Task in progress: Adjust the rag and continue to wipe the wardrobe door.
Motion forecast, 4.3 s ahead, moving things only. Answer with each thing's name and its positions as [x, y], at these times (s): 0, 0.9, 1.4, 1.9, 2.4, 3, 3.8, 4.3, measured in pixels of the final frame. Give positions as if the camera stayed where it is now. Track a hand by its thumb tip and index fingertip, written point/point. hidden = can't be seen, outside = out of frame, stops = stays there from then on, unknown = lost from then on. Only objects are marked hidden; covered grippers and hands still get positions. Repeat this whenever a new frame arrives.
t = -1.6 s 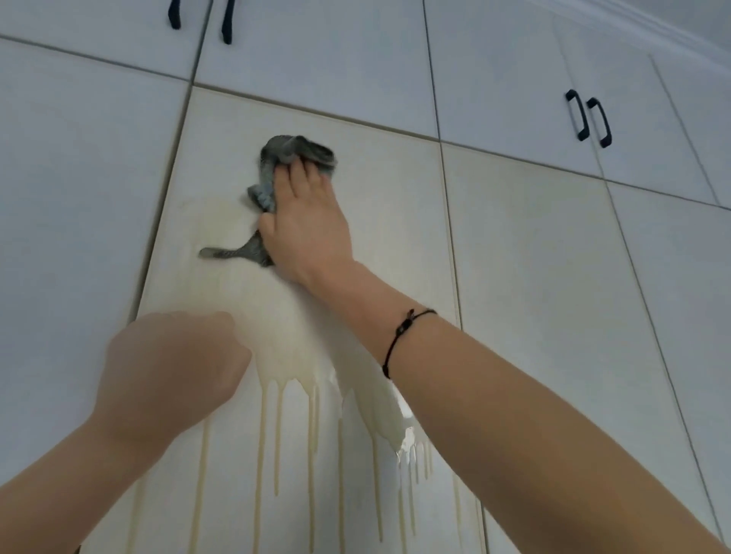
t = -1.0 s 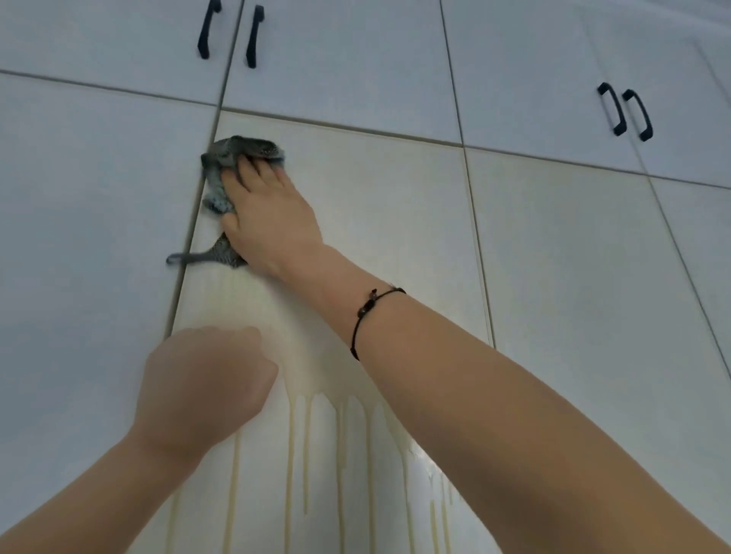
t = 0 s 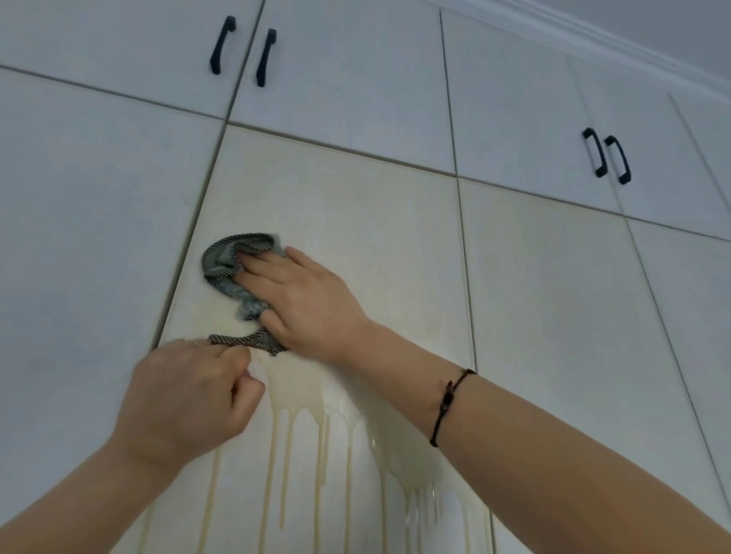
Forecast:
gray-green cleaning rag: [238, 268] [455, 281] [415, 259] [214, 354] [190, 360] [255, 272] [250, 495] outside
left hand: [232, 367]/[216, 390] [229, 372]/[210, 398] [224, 381]/[206, 405] [209, 441]/[189, 461] [197, 470]/[178, 488] [194, 480]/[173, 506] [192, 491]/[170, 515] [180, 490]/[162, 515]
right hand: [269, 307]/[248, 273] [441, 309]/[450, 279] [394, 282]/[412, 257] [278, 378]/[233, 365] [253, 364]/[199, 367] [283, 288]/[256, 277] [201, 408]/[242, 425] [254, 461]/[293, 471]

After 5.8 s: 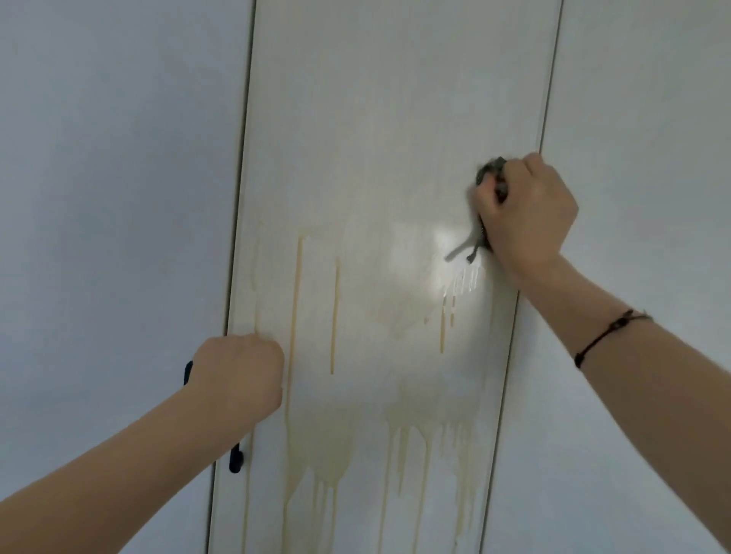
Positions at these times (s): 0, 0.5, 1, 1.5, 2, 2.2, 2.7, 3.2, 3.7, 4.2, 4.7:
gray-green cleaning rag: [491, 185] [516, 211] [474, 282] [461, 416] outside outside [489, 371] [433, 292] [352, 351] [306, 395] [279, 320]
right hand: [494, 176]/[508, 192] [524, 202]/[535, 218] [477, 263]/[493, 278] [460, 400]/[474, 415] [459, 510]/outside [472, 535]/[445, 503] [524, 352]/[505, 332] [430, 266]/[446, 272] [358, 323]/[376, 339] [314, 370]/[325, 391] [288, 303]/[298, 316]

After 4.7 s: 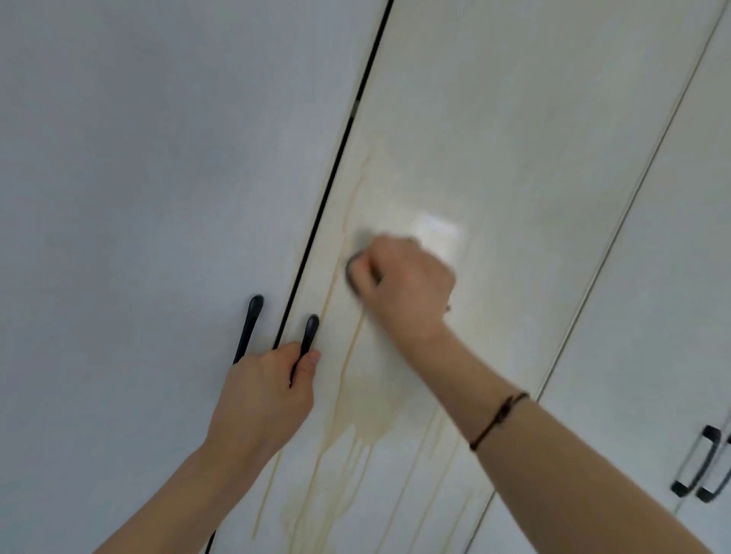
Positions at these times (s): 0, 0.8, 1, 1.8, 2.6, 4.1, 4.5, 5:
gray-green cleaning rag: [359, 272] [309, 299] [335, 205] [366, 89] [494, 230] [472, 448] [523, 339] [458, 468]
left hand: [311, 346]/[303, 381] [300, 354]/[300, 385] [301, 353]/[304, 381] [299, 355]/[300, 385] [301, 357]/[309, 395] [304, 374]/[299, 390] [297, 371]/[289, 386] [302, 367]/[298, 384]
right hand: [372, 255]/[382, 272] [331, 284]/[336, 301] [344, 191]/[355, 201] [389, 66]/[398, 73] [511, 219]/[519, 237] [476, 424]/[491, 448] [536, 321]/[554, 338] [462, 442]/[478, 466]

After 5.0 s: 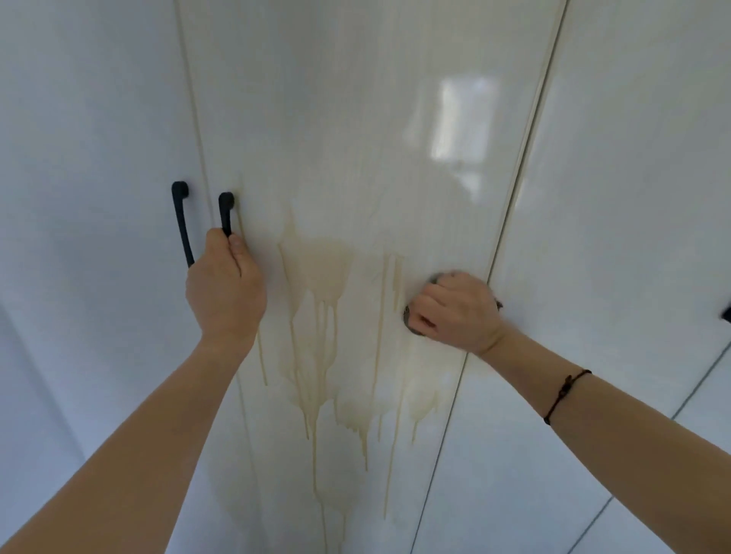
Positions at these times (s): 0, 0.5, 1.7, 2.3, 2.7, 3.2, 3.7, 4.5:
gray-green cleaning rag: [416, 313] [373, 323] [321, 208] [320, 295] [276, 183] [275, 194] [258, 234] [266, 286]
left hand: [227, 237]/[237, 254] [232, 235]/[243, 256] [235, 232]/[240, 259] [232, 230]/[245, 258] [235, 232]/[243, 259] [233, 233]/[240, 258] [238, 236]/[246, 256] [227, 310]/[229, 295]
right hand: [419, 291]/[435, 309] [346, 327]/[357, 342] [324, 176]/[339, 194] [302, 298]/[309, 313] [290, 148]/[292, 173] [277, 193]/[276, 188] [261, 215]/[264, 218] [261, 282]/[256, 272]

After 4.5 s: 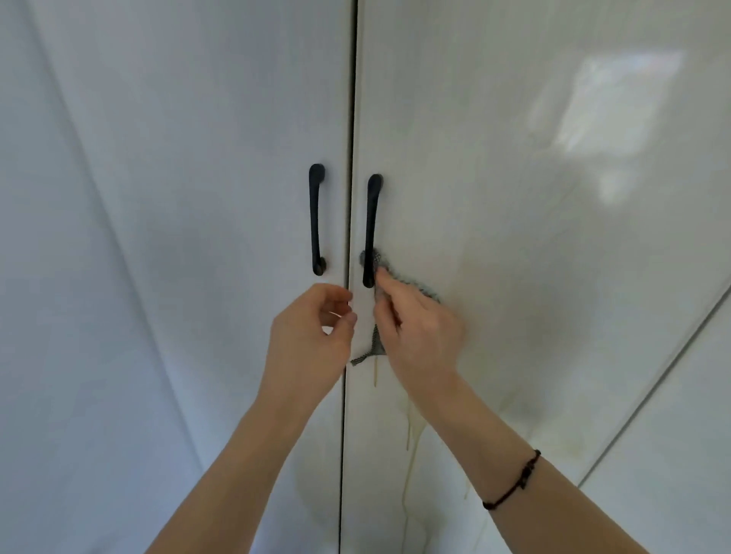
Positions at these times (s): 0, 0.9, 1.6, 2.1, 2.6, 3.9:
gray-green cleaning rag: [394, 288] [387, 321] [396, 382] [405, 376] [404, 378] [423, 396]
left hand: [349, 312]/[354, 296] [352, 322]/[370, 295] [372, 373]/[385, 371] [382, 366]/[395, 361] [378, 365]/[394, 362] [403, 387]/[422, 378]
right hand: [389, 283]/[383, 270] [430, 373]/[440, 328] [526, 431]/[527, 423] [548, 433]/[624, 394] [559, 444]/[618, 398] [554, 447]/[610, 401]

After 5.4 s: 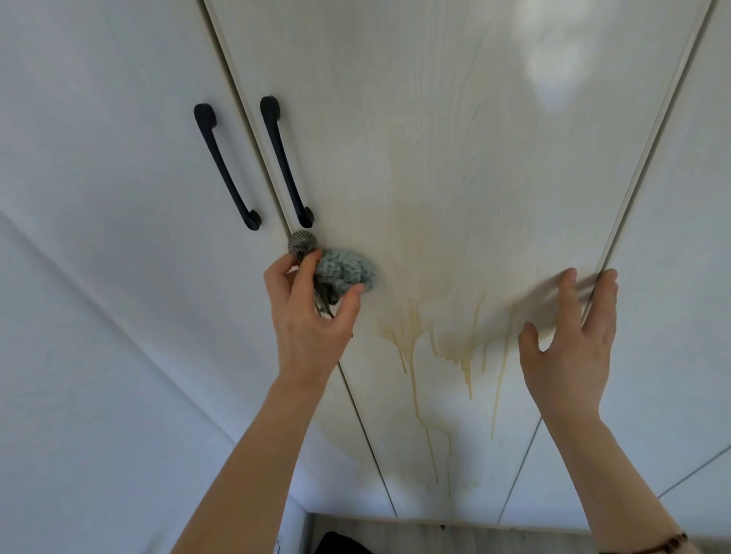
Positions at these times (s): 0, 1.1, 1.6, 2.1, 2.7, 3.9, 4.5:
gray-green cleaning rag: [332, 271] [397, 241] [414, 233] [414, 229] [481, 315] [523, 344] [620, 264]
left hand: [350, 283]/[319, 256] [382, 254]/[386, 256] [393, 257]/[406, 253] [391, 254]/[407, 249] [448, 319]/[464, 322] [493, 358]/[512, 355] [583, 267]/[605, 281]
right hand: [531, 327]/[572, 272] [525, 328]/[573, 273] [532, 329]/[572, 273] [537, 336]/[569, 280] [545, 341]/[572, 282] [613, 373]/[625, 325] [626, 373]/[630, 355]

